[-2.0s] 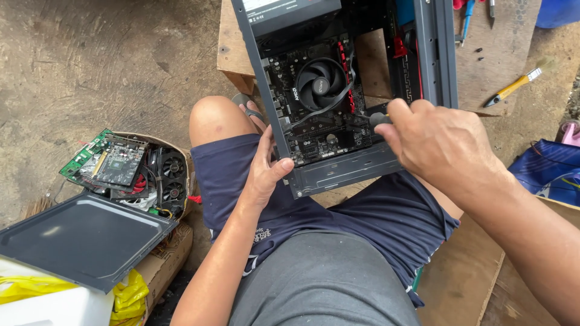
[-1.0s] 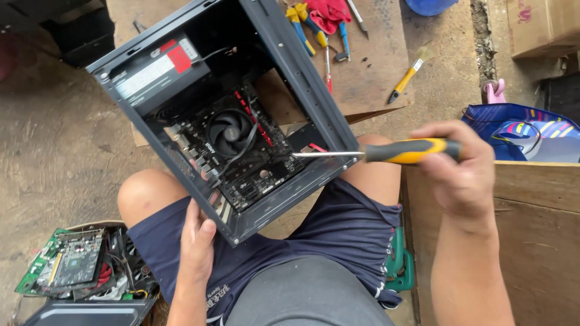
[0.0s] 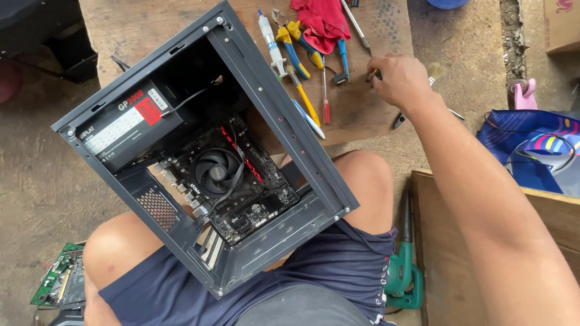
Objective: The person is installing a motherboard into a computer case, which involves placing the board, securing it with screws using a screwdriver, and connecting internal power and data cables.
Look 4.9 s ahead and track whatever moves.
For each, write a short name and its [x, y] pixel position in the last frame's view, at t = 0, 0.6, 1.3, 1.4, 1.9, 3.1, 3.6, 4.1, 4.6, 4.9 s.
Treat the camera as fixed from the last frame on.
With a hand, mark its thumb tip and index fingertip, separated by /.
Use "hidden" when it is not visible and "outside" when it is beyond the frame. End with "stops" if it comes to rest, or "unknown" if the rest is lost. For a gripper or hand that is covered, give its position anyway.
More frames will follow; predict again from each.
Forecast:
dark gray open computer case: [207, 152] [207, 152] [207, 152] [207, 152] [207, 152] [207, 152] [207, 152] [238, 168] [246, 156] [245, 157]
yellow and black screwdriver: [399, 86] [413, 79] outside outside outside outside outside [209, 258] [148, 194] [147, 188]
small screw: hidden hidden hidden hidden outside [285, 310] [251, 320] [153, 263] hidden hidden
left hand: [83, 247]/[107, 241] [54, 294]/[54, 293] outside outside outside [276, 315]/[285, 305] outside/[258, 313] [153, 253]/[151, 210] [152, 230]/[169, 186] [149, 232]/[169, 186]
right hand: [379, 80]/[376, 74] [403, 83]/[402, 75] outside outside outside outside outside/[462, 320] [227, 260]/[216, 253] [167, 198]/[129, 185] [163, 193]/[122, 181]

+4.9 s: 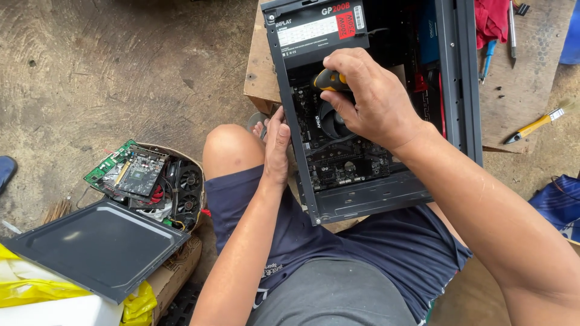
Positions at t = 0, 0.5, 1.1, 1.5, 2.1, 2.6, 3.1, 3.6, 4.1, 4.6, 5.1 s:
yellow and black screwdriver: [328, 81] [318, 69] [306, 74] [299, 75] hidden hidden [298, 74] [297, 76] [295, 77] [296, 74] [296, 72]
right hand: [326, 94]/[326, 61] [310, 88]/[320, 76] [295, 72]/[322, 64] [300, 73]/[304, 59] [287, 71]/[305, 60] [289, 63]/[304, 56] [297, 70]/[305, 58] [279, 66]/[302, 60] [297, 70]/[299, 52] [284, 59]/[309, 53] [294, 75]/[308, 68]

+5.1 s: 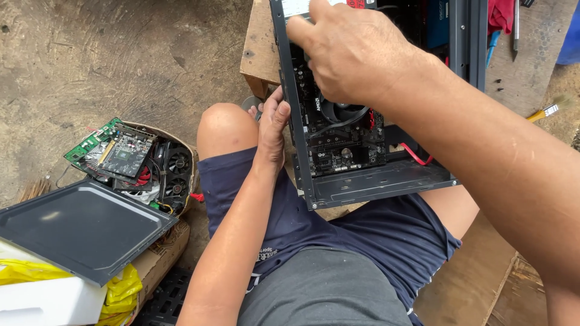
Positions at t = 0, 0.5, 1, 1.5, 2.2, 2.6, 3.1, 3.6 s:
yellow and black screwdriver: [312, 51] [312, 48] [492, 120] [511, 142] [476, 116] stops
flat black data cable: [353, 119] [353, 119] [353, 119] [355, 112] [419, 111] [412, 141] [425, 144] [425, 155]
left hand: [286, 107]/[291, 84] [287, 108]/[293, 85] [303, 129]/[289, 103] [305, 148]/[310, 150] [405, 154]/[398, 146] [429, 164]/[425, 143] [432, 159]/[438, 141] [429, 172]/[432, 157]
right hand: [308, 55]/[323, 49] [312, 49]/[326, 35] [520, 158]/[527, 118] [485, 163]/[489, 155] [453, 134]/[470, 131] [451, 138]/[485, 128] [452, 139]/[486, 124] [456, 147]/[492, 136]

